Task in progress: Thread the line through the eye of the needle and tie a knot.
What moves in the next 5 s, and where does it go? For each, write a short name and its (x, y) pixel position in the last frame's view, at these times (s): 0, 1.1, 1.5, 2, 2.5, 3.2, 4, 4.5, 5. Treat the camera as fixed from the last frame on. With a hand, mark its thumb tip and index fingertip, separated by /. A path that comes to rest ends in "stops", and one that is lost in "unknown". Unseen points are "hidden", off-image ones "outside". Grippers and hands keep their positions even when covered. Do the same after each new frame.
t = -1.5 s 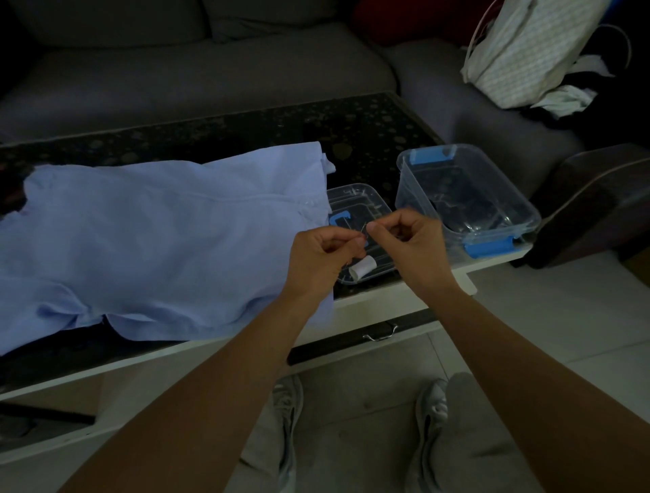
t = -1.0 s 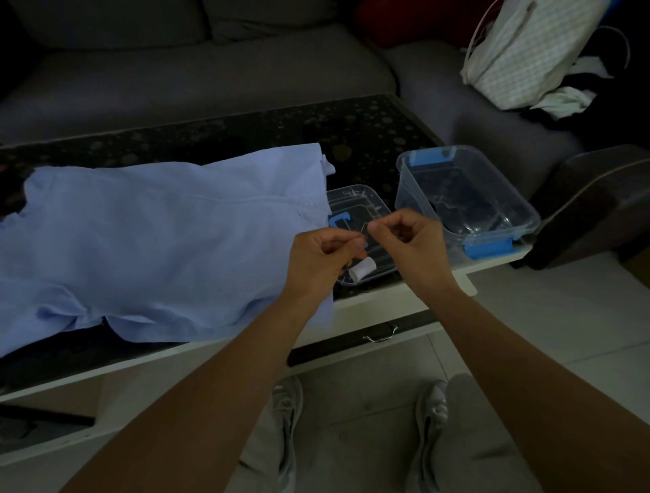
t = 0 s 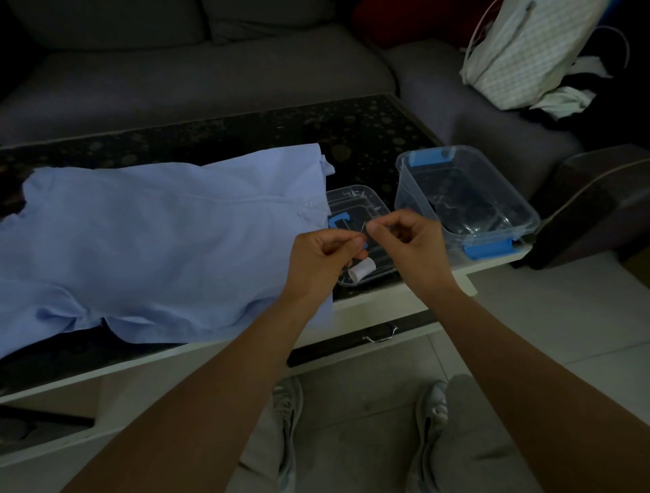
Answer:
left hand: (357, 240)/(363, 234) (357, 243)/(363, 236) (358, 242)/(364, 237) (360, 241)/(365, 235) (355, 233)/(357, 232) (345, 227)/(347, 231) (347, 236)/(348, 231) (346, 230)/(353, 226) (350, 234)/(358, 233)
right hand: (370, 226)/(369, 227) (370, 229)/(365, 226) (368, 231)/(363, 227) (369, 231)/(363, 228) (364, 239)/(360, 237) (365, 238)/(360, 238) (369, 231)/(367, 231) (364, 238)/(361, 236) (367, 227)/(366, 227)

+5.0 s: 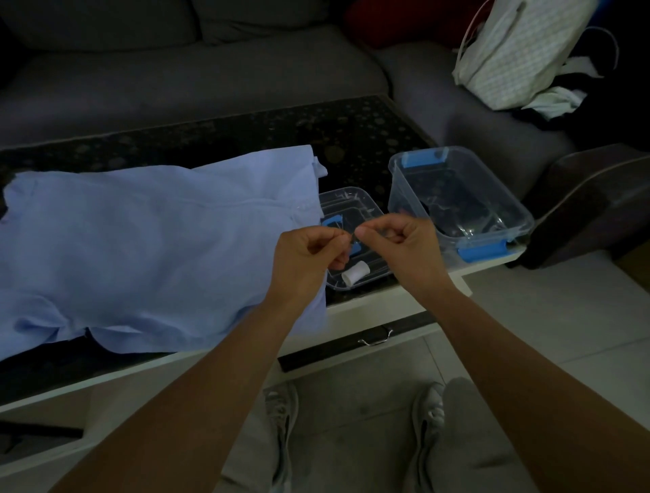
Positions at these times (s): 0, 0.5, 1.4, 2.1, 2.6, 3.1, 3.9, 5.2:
left hand: (342, 238)/(351, 236) (350, 244)/(359, 237) (354, 245)/(362, 239) stops

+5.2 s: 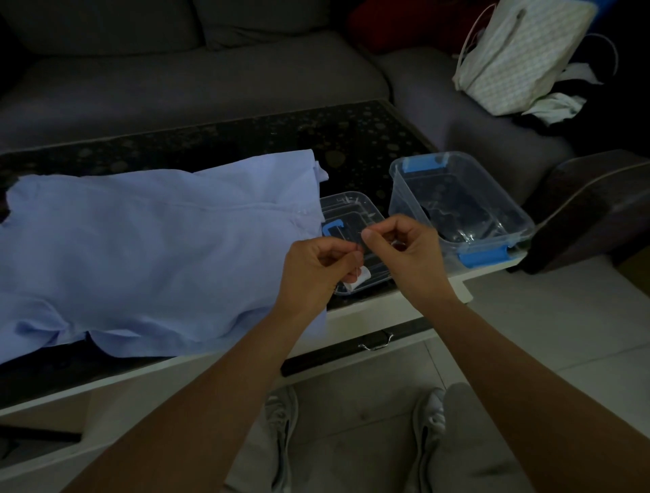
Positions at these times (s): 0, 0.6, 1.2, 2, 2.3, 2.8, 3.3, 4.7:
white thread strand: hidden hidden hidden hidden hidden (353, 260) (351, 267) (333, 229)
left hand: (356, 254)/(361, 250) (356, 254)/(361, 249) (356, 254)/(361, 249) (357, 254)/(362, 250) (356, 254)/(361, 249) (346, 240)/(350, 232) (340, 231)/(345, 233) (283, 212)/(295, 218)
right hand: (366, 233)/(365, 237) (365, 233)/(365, 237) (365, 234)/(363, 238) (362, 239)/(358, 231) (360, 240)/(356, 231) (360, 242)/(355, 237) (355, 245)/(352, 243) (359, 240)/(359, 242)

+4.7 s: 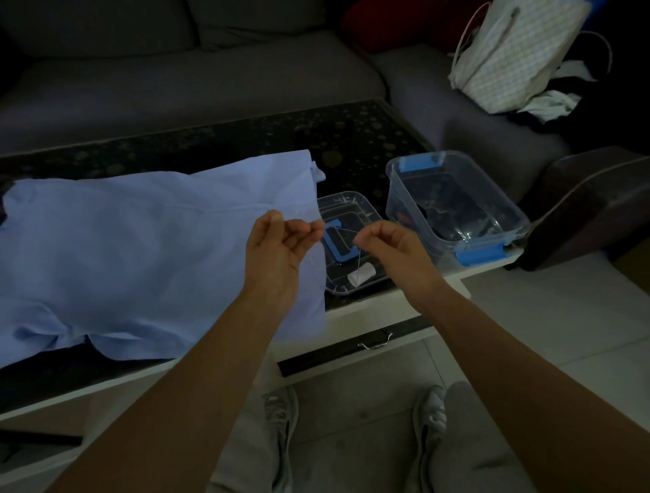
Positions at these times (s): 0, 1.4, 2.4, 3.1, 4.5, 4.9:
sewing needle: (348, 231) (371, 167) (362, 180) (399, 169) (366, 173) (346, 174)
white thread strand: (330, 229) (318, 210) (341, 215) (335, 208) (335, 219) (325, 210)
left hand: (279, 213)/(292, 219) (212, 243)/(218, 244) (310, 219)/(308, 204) (212, 248)/(230, 246) (267, 257)/(276, 268) (264, 214)/(277, 207)
right hand: (357, 240)/(356, 242) (356, 193)/(344, 197) (354, 209)/(344, 214) (377, 192)/(368, 195) (358, 203)/(345, 206) (348, 205)/(338, 208)

